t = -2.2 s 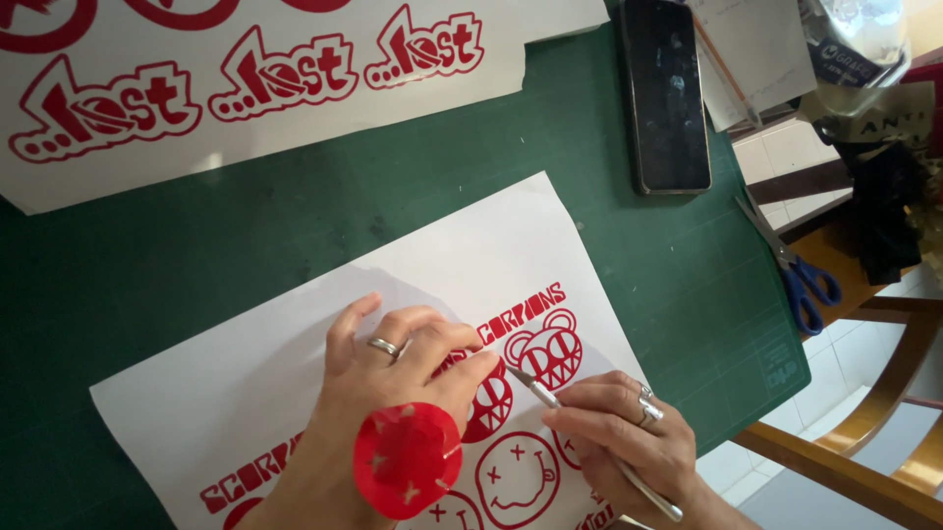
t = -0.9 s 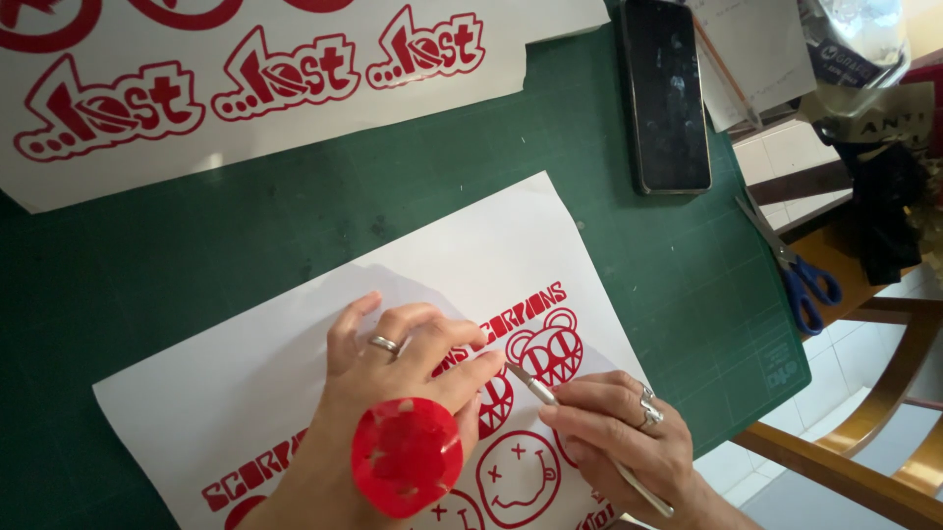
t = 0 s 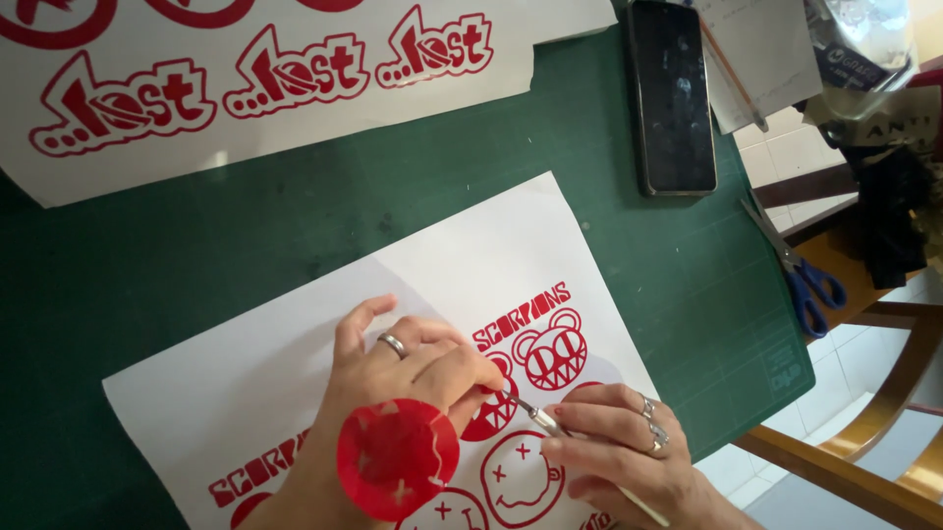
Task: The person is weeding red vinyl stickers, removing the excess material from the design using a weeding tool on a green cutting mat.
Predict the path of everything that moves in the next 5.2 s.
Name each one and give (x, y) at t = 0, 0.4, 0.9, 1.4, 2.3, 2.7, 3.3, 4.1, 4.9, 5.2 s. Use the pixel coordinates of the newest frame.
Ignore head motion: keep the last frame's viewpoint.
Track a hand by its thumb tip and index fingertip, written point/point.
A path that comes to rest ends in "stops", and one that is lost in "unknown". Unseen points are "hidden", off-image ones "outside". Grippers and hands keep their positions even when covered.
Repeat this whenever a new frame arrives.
silver craft knife: (586, 458) (600, 446) (595, 444) (589, 443) (585, 444) (594, 442) (587, 441) (593, 439) (582, 453) (596, 445)
small red vinyl scrap: hidden hidden hidden hidden hidden hidden hidden hidden (483, 396) (467, 380)
left hand: (484, 381)/(487, 384) (481, 383)/(492, 367) (474, 384)/(478, 382) (464, 393)/(492, 366) (475, 359)/(489, 369) (471, 394)/(487, 368) (480, 417)/(494, 378) (460, 400)/(492, 362) (475, 374)/(474, 386) (452, 371)/(461, 382)
right hand: (569, 475)/(551, 444) (587, 433)/(562, 421) (578, 430)/(551, 419) (573, 438)/(546, 415) (555, 437)/(540, 415) (567, 436)/(553, 417) (558, 440)/(546, 413) (573, 424)/(550, 413) (560, 453)/(543, 438) (587, 448)/(560, 425)

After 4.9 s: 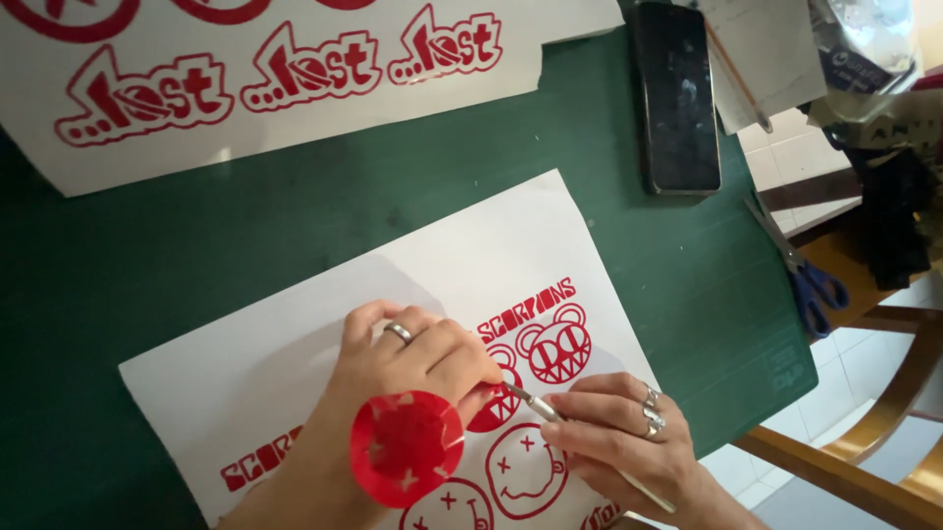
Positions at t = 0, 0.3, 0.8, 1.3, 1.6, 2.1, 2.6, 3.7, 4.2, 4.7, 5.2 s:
small red vinyl scrap: (489, 386) (474, 370) (466, 371) hidden hidden hidden hidden hidden hidden (482, 378) (473, 369)
left hand: (481, 365)/(480, 376) (459, 361)/(468, 372) (464, 376)/(466, 369) (453, 388)/(459, 390) (453, 403)/(471, 384) (451, 430)/(475, 386) (456, 428)/(478, 372) (454, 424)/(485, 373) (450, 418)/(485, 368) (460, 373)/(468, 379) (464, 364)/(472, 365)
right hand: (565, 443)/(548, 428) (591, 438)/(565, 416) (563, 436)/(545, 418) (562, 435)/(542, 416) (553, 440)/(538, 415) (547, 441)/(534, 416) (549, 451)/(546, 416) (542, 443)/(540, 413) (541, 435)/(539, 410) (537, 447)/(536, 420) (550, 440)/(544, 416)

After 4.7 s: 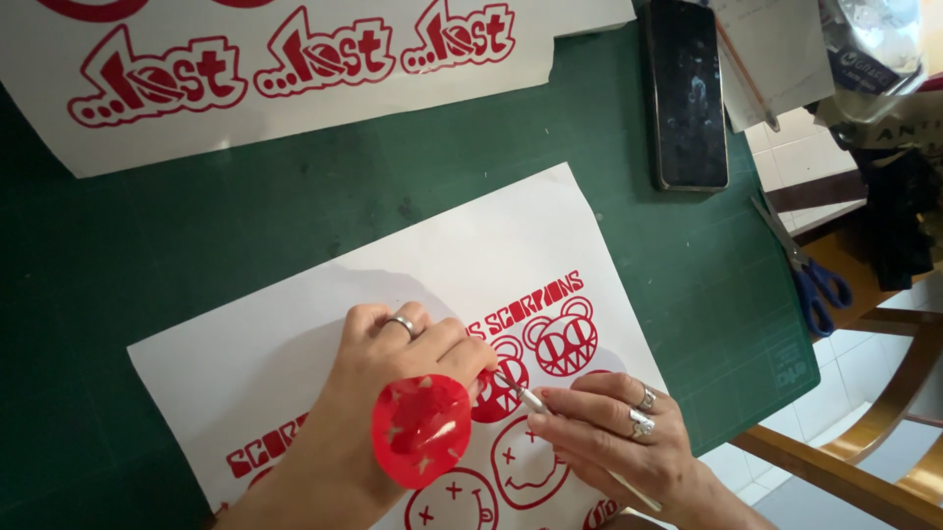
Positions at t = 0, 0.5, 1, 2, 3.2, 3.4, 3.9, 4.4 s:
silver craft knife: (576, 439) (588, 437) (577, 438) (648, 416) outside (586, 518) (573, 481) (566, 481)
small red vinyl scrap: (488, 374) (479, 364) (488, 372) (453, 352) (458, 338) (455, 337) (451, 347) (416, 299)
left hand: (466, 368)/(473, 375) (471, 359)/(479, 360) (469, 370)/(469, 365) (457, 362)/(458, 371) (440, 342)/(471, 341) (457, 358)/(468, 361) (446, 368)/(422, 382) (376, 313)/(394, 297)
right hand: (541, 444)/(542, 416) (555, 436)/(550, 412) (552, 445)/(540, 415) (647, 425)/(609, 400) outside/(516, 512) (564, 524)/(563, 514) (557, 507)/(566, 478) (551, 500)/(556, 474)

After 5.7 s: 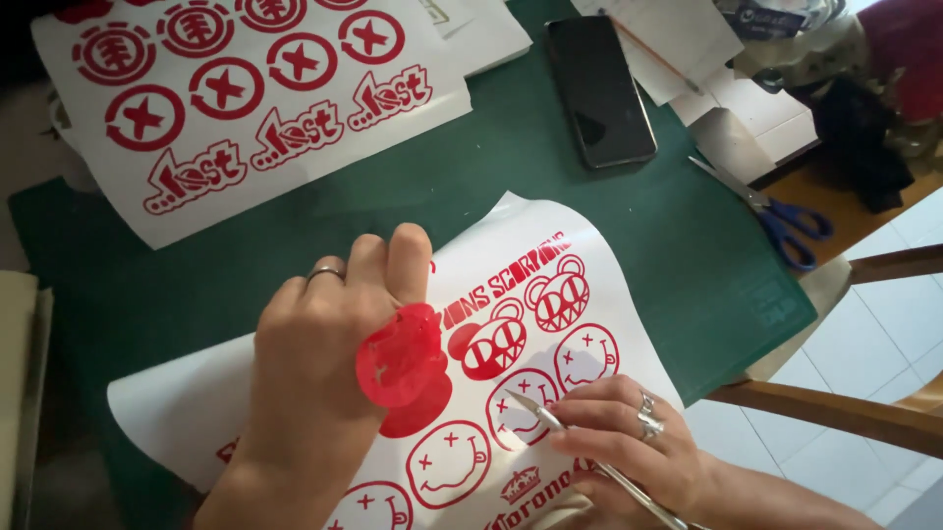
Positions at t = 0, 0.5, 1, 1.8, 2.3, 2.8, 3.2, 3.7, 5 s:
silver craft knife: (594, 461) (573, 452) (573, 449) (563, 446) (546, 431) (545, 423) (543, 417) (548, 426) (543, 420)
sticker sheet with red Scorpions, bear and smiley designs: (430, 377) (432, 378) (430, 379) (430, 375) (431, 363) (438, 359) stops
small red vinyl scrap: (432, 268) (423, 269) (427, 276) (431, 278) (428, 269) (407, 287) (444, 376) (468, 376) (450, 369)
left hand: (374, 259)/(390, 280) (361, 263)/(381, 289) (356, 261)/(384, 277) (375, 253)/(389, 271) (385, 242)/(393, 266) (387, 260)/(383, 268) (446, 393)/(449, 367) (471, 410)/(466, 360) (464, 395)/(453, 348)
right hand: (564, 486)/(562, 437) (550, 481)/(543, 430) (552, 474)/(541, 426) (536, 470)/(534, 425) (530, 446)/(513, 405) (532, 434)/(513, 397) (532, 434)/(512, 395) (528, 424)/(511, 398) (529, 420)/(512, 390)

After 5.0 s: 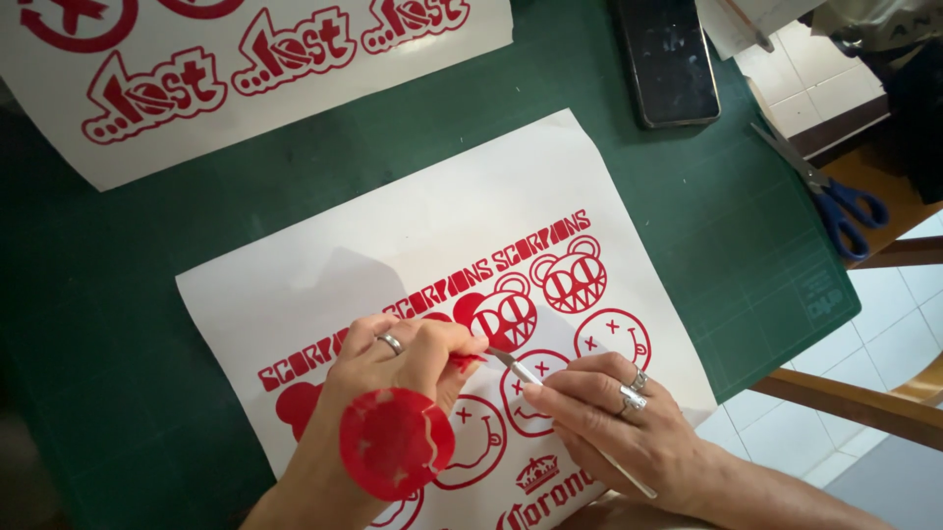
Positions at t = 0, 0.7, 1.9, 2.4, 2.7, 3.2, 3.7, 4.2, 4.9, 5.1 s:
silver craft knife: (569, 421) (615, 444) (815, 489) (582, 368) (595, 356) (644, 391) (560, 390) (600, 430) (625, 481) (595, 483)
small red vinyl scrap: (466, 361) (496, 394) (432, 352) (419, 340) (424, 348) (435, 352) (461, 383) (491, 408) (519, 470) (469, 384)
left hand: (479, 389)/(471, 338) (508, 394)/(504, 379) (441, 366)/(428, 339) (435, 353)/(416, 324) (433, 367)/(414, 339) (443, 367)/(436, 345) (464, 401)/(468, 351) (481, 434)/(496, 410) (501, 473)/(511, 428) (467, 388)/(474, 363)
right hand: (548, 417)/(537, 388) (605, 466)/(576, 419) (823, 519)/(782, 437) (554, 388)/(550, 368) (574, 361)/(562, 364) (600, 425)/(595, 390) (496, 441)/(495, 368) (539, 465)/(526, 429) (560, 496)/(571, 492) (537, 522)/(555, 511)

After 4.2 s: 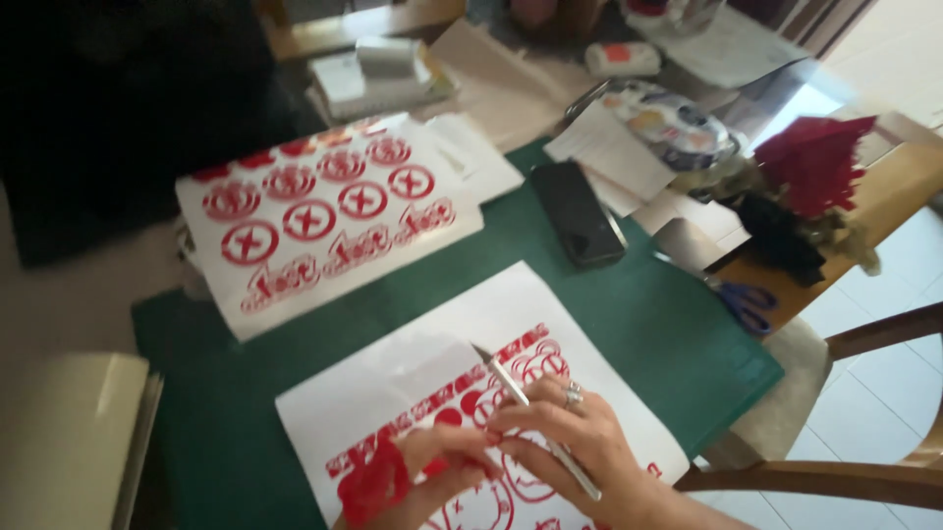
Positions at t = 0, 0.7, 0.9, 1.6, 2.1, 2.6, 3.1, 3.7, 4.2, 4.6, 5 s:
silver craft knife: (536, 420) (556, 449) (541, 456) (524, 432) (532, 422) (549, 481) (564, 455) (567, 492) (566, 495) (572, 491) (573, 516)
small red vinyl scrap: (488, 450) (501, 468) (472, 439) (484, 440) (494, 442) (496, 504) hidden hidden hidden hidden hidden
left hand: (483, 470)/(492, 453) (493, 481)/(501, 460) (471, 441)/(475, 424) (476, 449)/(486, 439) (486, 451)/(490, 432) (485, 469)/(492, 410) (464, 457)/(488, 413) (445, 455)/(442, 394) (414, 422)/(421, 386) (382, 406)/(384, 370) (392, 428)/(383, 369)
right hand: (504, 444)/(495, 426) (518, 461)/(525, 461) (508, 483)/(520, 479) (482, 440)/(501, 438) (494, 432)/(496, 418) (517, 504)/(496, 492) (530, 505)/(535, 485) (545, 527)/(549, 498) (538, 526)/(548, 501) (539, 522)/(560, 501) outside/(564, 527)

